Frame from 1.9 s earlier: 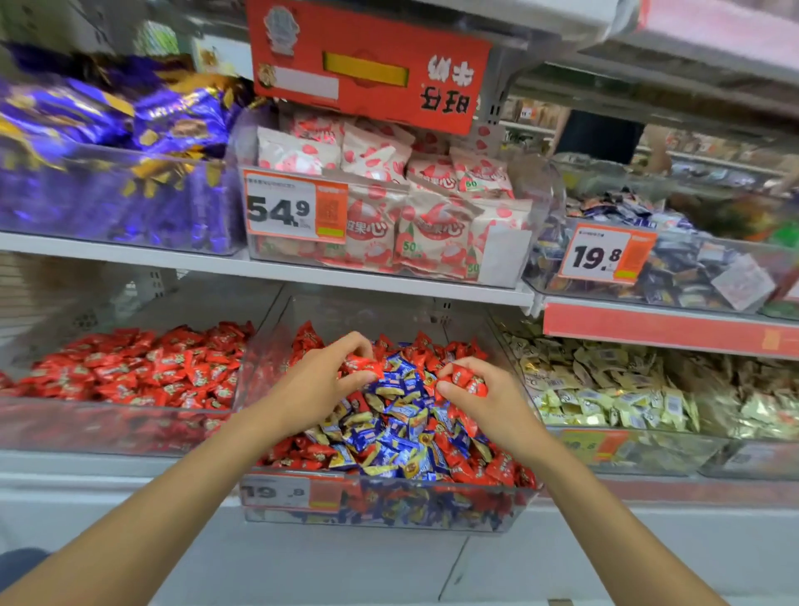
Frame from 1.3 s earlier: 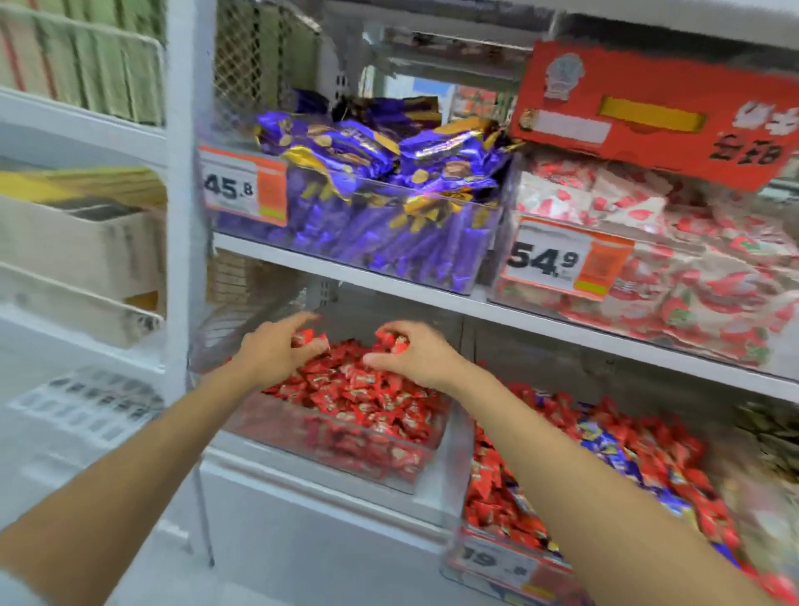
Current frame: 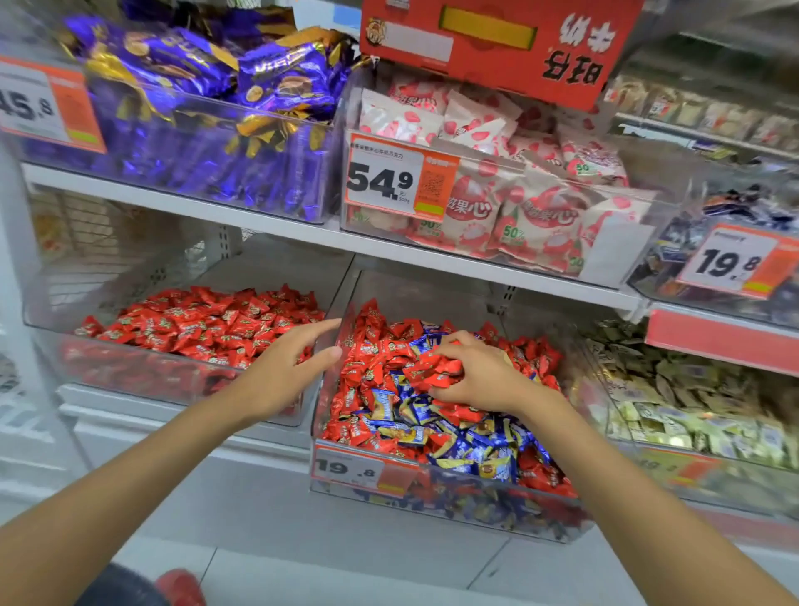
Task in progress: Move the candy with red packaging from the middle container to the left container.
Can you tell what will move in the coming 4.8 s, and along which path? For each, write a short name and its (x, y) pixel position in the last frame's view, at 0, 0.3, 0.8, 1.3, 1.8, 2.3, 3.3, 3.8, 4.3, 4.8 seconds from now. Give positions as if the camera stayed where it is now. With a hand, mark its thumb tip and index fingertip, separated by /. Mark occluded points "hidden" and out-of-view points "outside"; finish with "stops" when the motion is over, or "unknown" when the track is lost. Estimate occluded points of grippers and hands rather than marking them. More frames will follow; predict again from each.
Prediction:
handful of red-wrapped candies: hidden hidden (448, 391) (440, 365) (464, 372) (452, 349) (421, 377) (417, 364) (431, 354) (410, 346)
handful of red-wrapped candies: hidden hidden (490, 377) (531, 359) (541, 369) (544, 369) (482, 359) (503, 359) (516, 357) (470, 370)
left hand: (338, 349)/(344, 315) (404, 343)/(404, 294) (467, 408)/(465, 404) (451, 365)/(461, 364) (483, 388)/(469, 380) (467, 357)/(465, 351) (445, 399)/(440, 376) (429, 375)/(428, 362) (454, 365)/(443, 359) (429, 347)/(419, 341)
right hand: (424, 394)/(423, 357) (498, 370)/(496, 342) (472, 384)/(473, 377) (525, 359)/(522, 345) (548, 355)/(526, 351) (528, 367)/(534, 377) (450, 371)/(456, 353) (482, 364)/(486, 354) (485, 360)/(492, 361) (454, 379)/(461, 375)

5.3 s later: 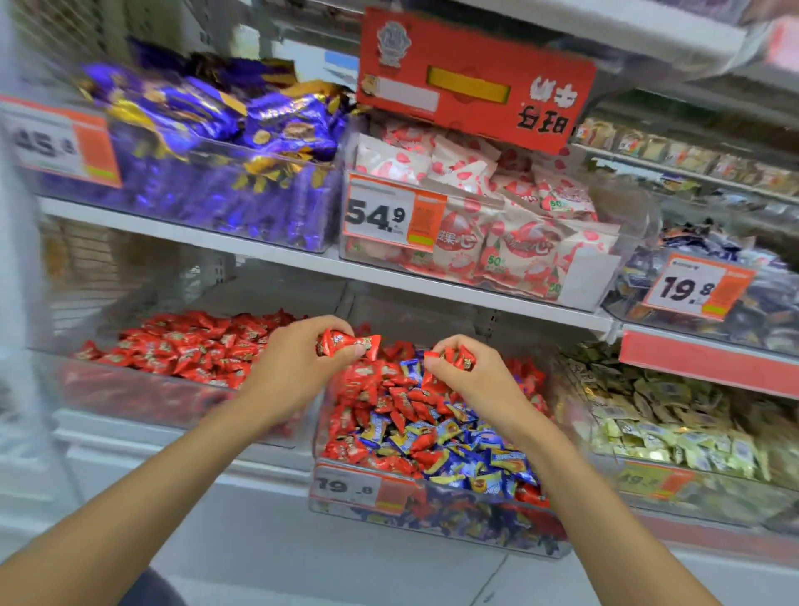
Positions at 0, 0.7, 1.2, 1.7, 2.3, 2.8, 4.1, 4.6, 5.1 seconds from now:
handful of red-wrapped candies: hidden hidden hidden (395, 378) (400, 361) (360, 341) hidden hidden hidden
handful of red-wrapped candies: hidden hidden hidden (423, 398) (466, 372) (381, 414) hidden hidden hidden
left hand: (365, 349)/(357, 346) (247, 328)/(241, 298) (417, 410)/(396, 361) (407, 383)/(411, 358) (417, 370)/(427, 364) (382, 342)/(388, 324) (263, 311)/(259, 304) (347, 358)/(356, 323) (357, 361)/(363, 325)
right hand: (423, 357)/(430, 363) (313, 321)/(309, 309) (477, 384)/(467, 376) (415, 415)/(413, 393) (462, 373)/(444, 362) (367, 435)/(367, 404) (337, 316)/(338, 292) (337, 390)/(342, 343) (421, 424)/(412, 387)

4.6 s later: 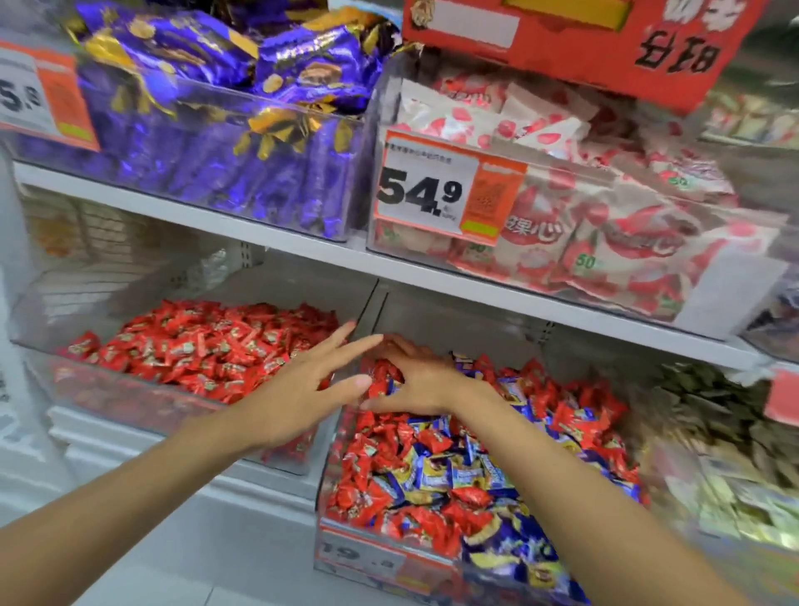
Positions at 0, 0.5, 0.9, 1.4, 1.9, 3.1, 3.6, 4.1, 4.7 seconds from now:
handful of red-wrapped candies: hidden hidden hidden (463, 410) (483, 397) (451, 401) (480, 416) (496, 447) (461, 406)
handful of red-wrapped candies: hidden hidden (571, 417) (538, 433) (616, 417) (529, 438) (601, 419) (604, 470) (563, 402)
left hand: (372, 384)/(387, 333) (384, 390)/(395, 336) (478, 422)/(478, 368) (484, 424)/(476, 413) (502, 387)/(504, 397) (461, 395)/(482, 404) (500, 439)/(479, 418) (522, 477)/(519, 464) (482, 428)/(474, 418)
right hand: (361, 407)/(371, 347) (464, 471)/(454, 414) (552, 422)/(554, 405) (516, 444)/(509, 421) (587, 407)/(580, 415) (501, 454)/(513, 446) (590, 404)/(592, 429) (573, 481)/(590, 480) (520, 406)/(549, 414)

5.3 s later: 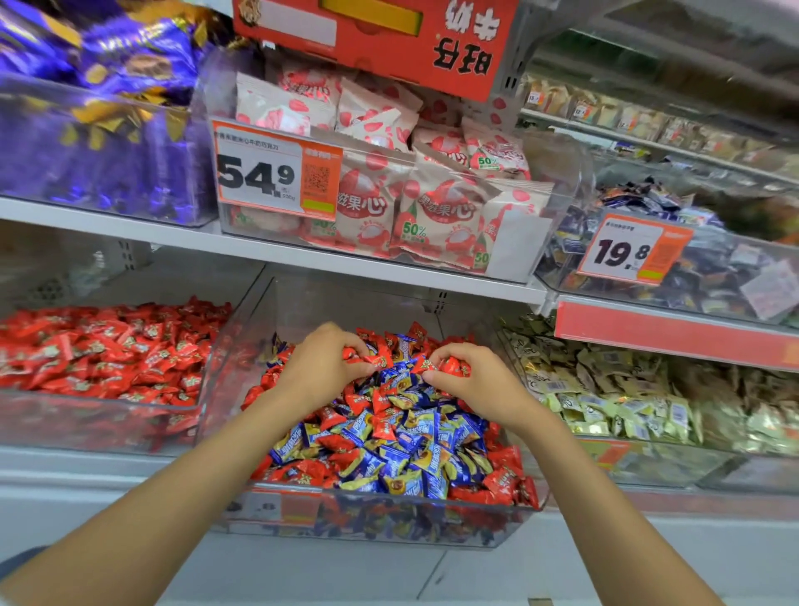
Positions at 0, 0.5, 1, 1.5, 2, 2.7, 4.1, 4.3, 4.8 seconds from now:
handful of red-wrapped candies: (362, 357) (177, 327) hidden hidden hidden hidden hidden hidden hidden
handful of red-wrapped candies: (447, 366) (313, 360) hidden hidden hidden hidden hidden hidden hidden
handful of red-wrapped candies: hidden hidden hidden hidden (298, 379) (354, 392) (359, 415) (335, 404) (335, 371)
handful of red-wrapped candies: hidden hidden hidden hidden (339, 391) (441, 359) (400, 389) (408, 375) (418, 370)
left hand: (378, 364)/(369, 357) (193, 341)/(187, 330) (83, 322)/(79, 297) (343, 410)/(340, 362) (309, 387)/(306, 368) (384, 402)/(379, 395) (383, 437)/(382, 432) (354, 423)/(357, 421) (339, 371)/(355, 366)
right hand: (422, 372)/(427, 372) (284, 367)/(290, 370) (141, 311)/(157, 292) (390, 362)/(379, 360) (320, 405)/(320, 371) (417, 359)/(408, 362) (399, 400)/(381, 386) (381, 380)/(379, 354) (395, 366)/(407, 387)

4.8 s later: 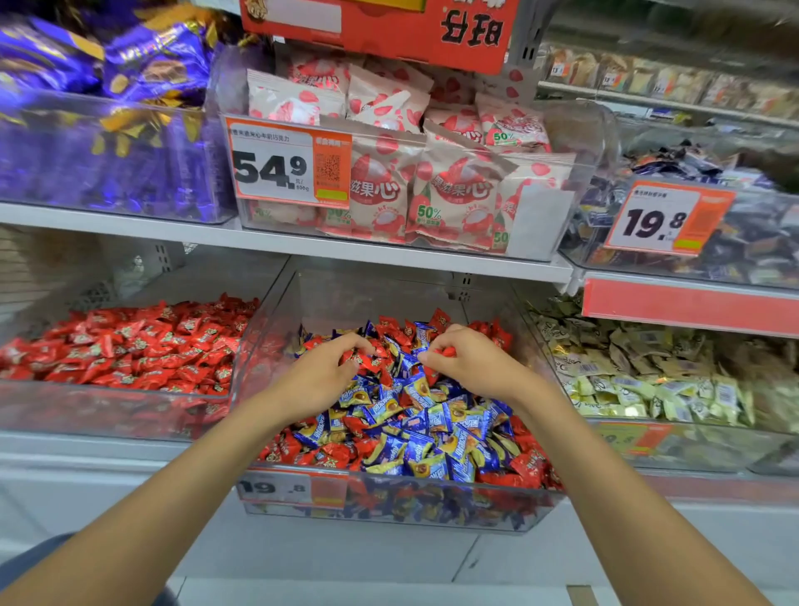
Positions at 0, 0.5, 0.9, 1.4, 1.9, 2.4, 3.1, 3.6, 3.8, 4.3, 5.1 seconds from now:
handful of red-wrapped candies: (358, 359) (379, 362) (344, 342) (285, 325) (95, 289) hidden hidden hidden hidden hidden hidden
handful of red-wrapped candies: (441, 355) (471, 364) (379, 421) (401, 374) (195, 293) hidden hidden hidden hidden hidden hidden
handful of red-wrapped candies: hidden hidden hidden hidden hidden hidden (389, 351) (480, 341) (459, 335) (458, 343) (426, 386)
handful of red-wrapped candies: hidden hidden hidden hidden hidden hidden hidden hidden (380, 396) (358, 397) (358, 402)
left hand: (362, 358)/(377, 354) (390, 371)/(379, 370) (368, 344)/(353, 345) (316, 324)/(300, 327) (119, 288)/(109, 287) (268, 333)/(267, 304) (269, 349)/(280, 304) (384, 372)/(394, 343) (395, 415)/(394, 391) (368, 418)/(378, 413) (378, 419)/(372, 403)
right hand: (417, 352)/(431, 373) (428, 367)/(449, 390) (352, 458)/(352, 438) (391, 365)/(397, 380) (185, 291)/(185, 299) (301, 373)/(290, 358) (375, 364)/(382, 334) (470, 344)/(461, 330) (456, 332)/(449, 334) (451, 336)/(442, 343) (410, 383)/(419, 391)

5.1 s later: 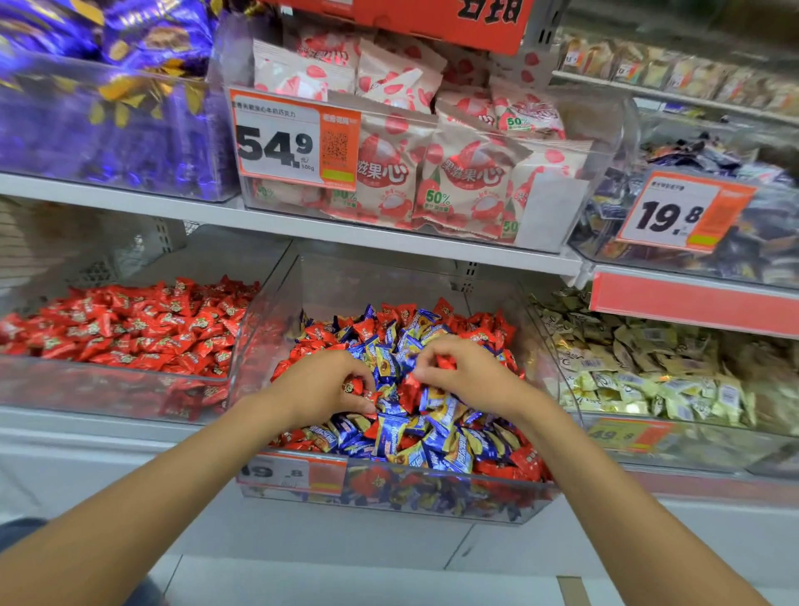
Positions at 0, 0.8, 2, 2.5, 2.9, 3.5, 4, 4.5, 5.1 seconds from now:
handful of red-wrapped candies: (427, 376) (552, 400) (509, 429) (524, 382) (430, 347) hidden hidden hidden hidden
handful of red-wrapped candies: (358, 390) (396, 362) (389, 390) (391, 385) (282, 333) hidden hidden hidden hidden
left hand: (378, 408)/(372, 391) (425, 374)/(414, 372) (402, 395)/(391, 386) (404, 383)/(414, 367) (293, 335)/(298, 322) (102, 270)/(111, 267) (282, 331)/(281, 284) (279, 334)/(284, 283) (398, 381)/(401, 328)
right hand: (411, 372)/(420, 380) (508, 419)/(531, 407) (470, 463)/(494, 430) (500, 382)/(490, 373) (387, 355)/(407, 356) (162, 293)/(168, 264) (274, 445)/(263, 386) (377, 364)/(384, 322) (422, 385)/(421, 335)

